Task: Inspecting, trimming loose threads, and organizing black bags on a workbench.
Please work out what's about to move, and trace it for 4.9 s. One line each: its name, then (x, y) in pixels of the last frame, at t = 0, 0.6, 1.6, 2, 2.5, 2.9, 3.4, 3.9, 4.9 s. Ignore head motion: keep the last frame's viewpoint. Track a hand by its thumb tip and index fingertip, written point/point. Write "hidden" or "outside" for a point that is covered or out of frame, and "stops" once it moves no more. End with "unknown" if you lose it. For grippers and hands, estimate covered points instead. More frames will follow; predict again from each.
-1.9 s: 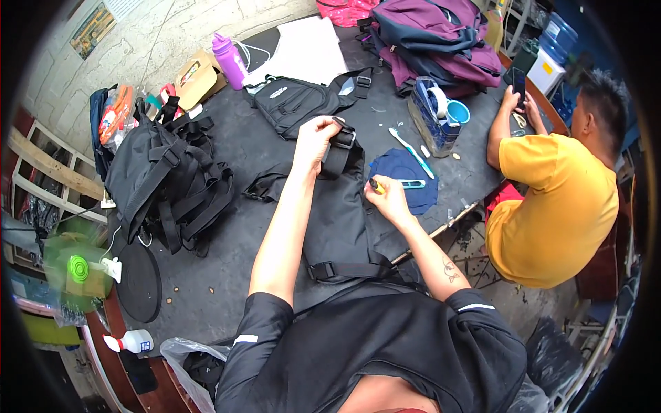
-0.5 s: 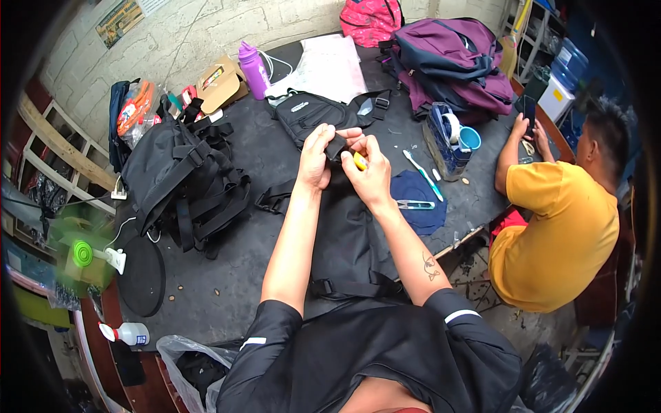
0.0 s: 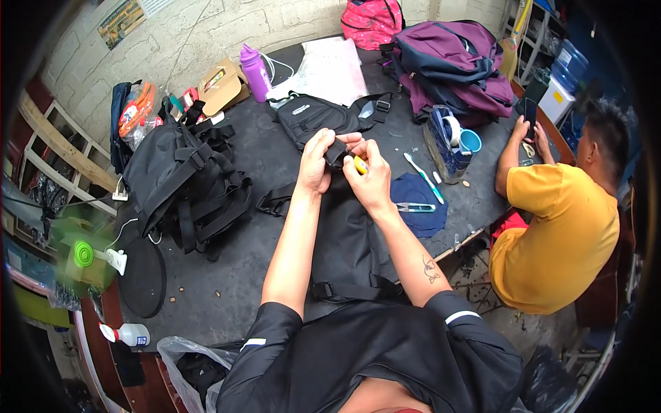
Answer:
black bag with buckled straps: (344, 242) (346, 242) (346, 235) (345, 235) (346, 233) (347, 234) (351, 235) (351, 235) (357, 236)
yellow lighter: (359, 165) (359, 168) (368, 157) (372, 158) (387, 148) (394, 167) (401, 187) (385, 194) (391, 201)
left hand: (330, 131)/(337, 138) (331, 134)/(336, 140) (341, 132)/(342, 142) (344, 135)/(342, 145) (351, 127)/(370, 133) (369, 167)/(373, 157) (366, 165)/(369, 165) (357, 155)/(364, 165) (373, 179)/(364, 180)
right hand: (348, 157)/(357, 155) (347, 162)/(358, 157) (354, 149)/(362, 147) (356, 149)/(363, 148) (370, 142)/(372, 140) (416, 157)/(414, 163) (391, 181)/(405, 178) (375, 189)/(391, 185) (379, 197)/(392, 192)

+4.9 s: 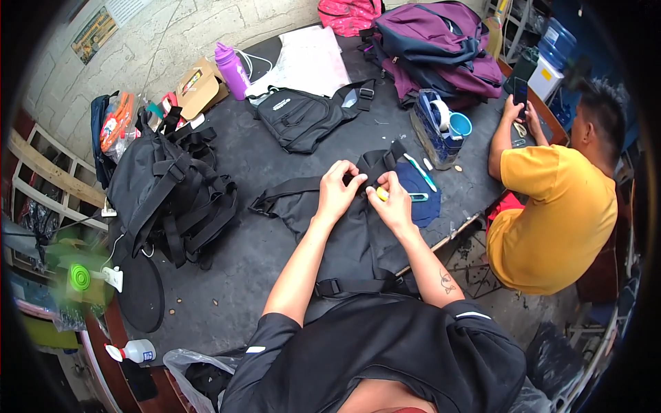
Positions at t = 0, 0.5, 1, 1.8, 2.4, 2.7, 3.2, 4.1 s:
black bag with buckled straps: (349, 232) (352, 233) (350, 234) (346, 235) (349, 233) (349, 232) (346, 231) (331, 232)
yellow lighter: (382, 193) (388, 186) (375, 193) (367, 197) (384, 183) (377, 189) (381, 187) (371, 198)
left hand: (361, 172)/(352, 173) (356, 166)/(348, 170) (349, 163)/(337, 176) (346, 162)/(336, 177) (345, 161)/(333, 176) (345, 161)/(334, 176) (335, 156)/(334, 169) (245, 187)/(259, 186)
right hand: (369, 189)/(383, 183) (379, 183)/(391, 177) (364, 190)/(377, 183) (357, 194)/(369, 186) (373, 179)/(387, 172) (367, 186)/(381, 177) (369, 183)/(384, 174) (363, 197)/(375, 184)

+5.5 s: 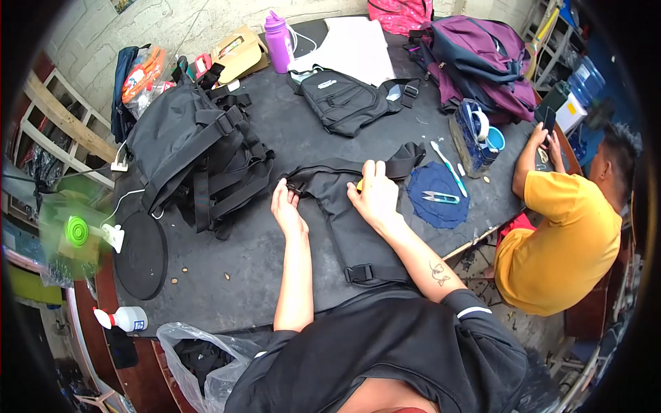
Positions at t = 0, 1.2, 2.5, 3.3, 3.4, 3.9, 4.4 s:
black bag with buckled straps: (351, 220) (364, 233) (370, 226) (375, 233) (375, 233) (373, 243) (373, 217)
yellow lighter: (360, 185) (360, 193) (391, 193) (377, 187) (377, 188) (358, 188) (422, 191)
left hand: (282, 185)/(284, 177) (322, 206)/(312, 187) (331, 202)/(314, 178) (345, 199)/(329, 172) (345, 199)/(328, 172) (338, 203)/(324, 176) (289, 197)/(280, 179)
right hand: (354, 185)/(369, 172) (351, 196)/(364, 181) (379, 192)/(396, 181) (364, 187)/(382, 175) (364, 187)/(382, 176) (346, 186)/(363, 175) (413, 186)/(430, 180)

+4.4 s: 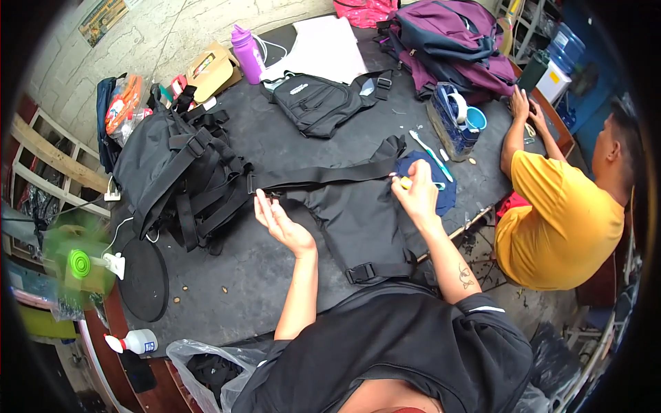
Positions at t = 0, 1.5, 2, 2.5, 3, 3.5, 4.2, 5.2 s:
black bag with buckled straps: (357, 215) (347, 221) (350, 218) (355, 206) (345, 163) (344, 160) (345, 163) (342, 153)
yellow lighter: (405, 183) (363, 188) (400, 185) (416, 123) (409, 115) (397, 223) (406, 198) (457, 194)
left hand: (271, 207)/(261, 190) (264, 217)/(261, 207) (281, 210)/(275, 203) (256, 197)/(257, 175) (283, 186)/(284, 179) (374, 205)/(370, 191) (360, 195)/(363, 191) (381, 173)/(375, 169)
right hand: (395, 179)/(412, 171) (354, 188)/(366, 176) (391, 163)/(395, 165) (405, 100)/(420, 96) (397, 119)/(401, 120) (382, 229)/(379, 210) (394, 198)/(382, 188) (465, 172)/(451, 178)

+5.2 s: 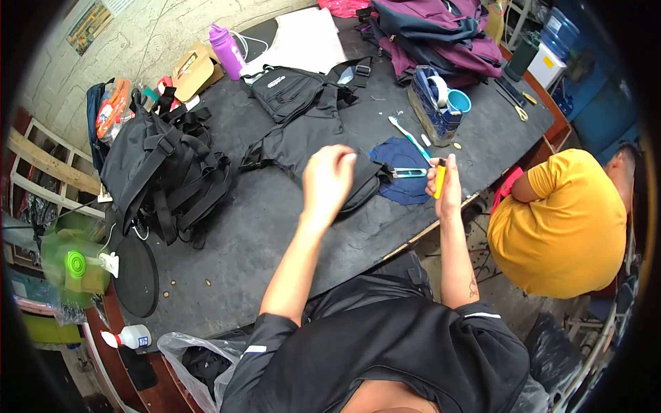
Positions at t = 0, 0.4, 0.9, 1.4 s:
yellow lighter: (439, 180) (414, 184) (375, 172) (361, 185)
left hand: (354, 160)/(348, 157) (375, 167)/(369, 150) (343, 159)/(338, 145) (295, 141)/(322, 164)
right hand: (447, 156)/(432, 163) (410, 165)/(404, 171) (361, 165)/(375, 157) (347, 186)/(357, 175)

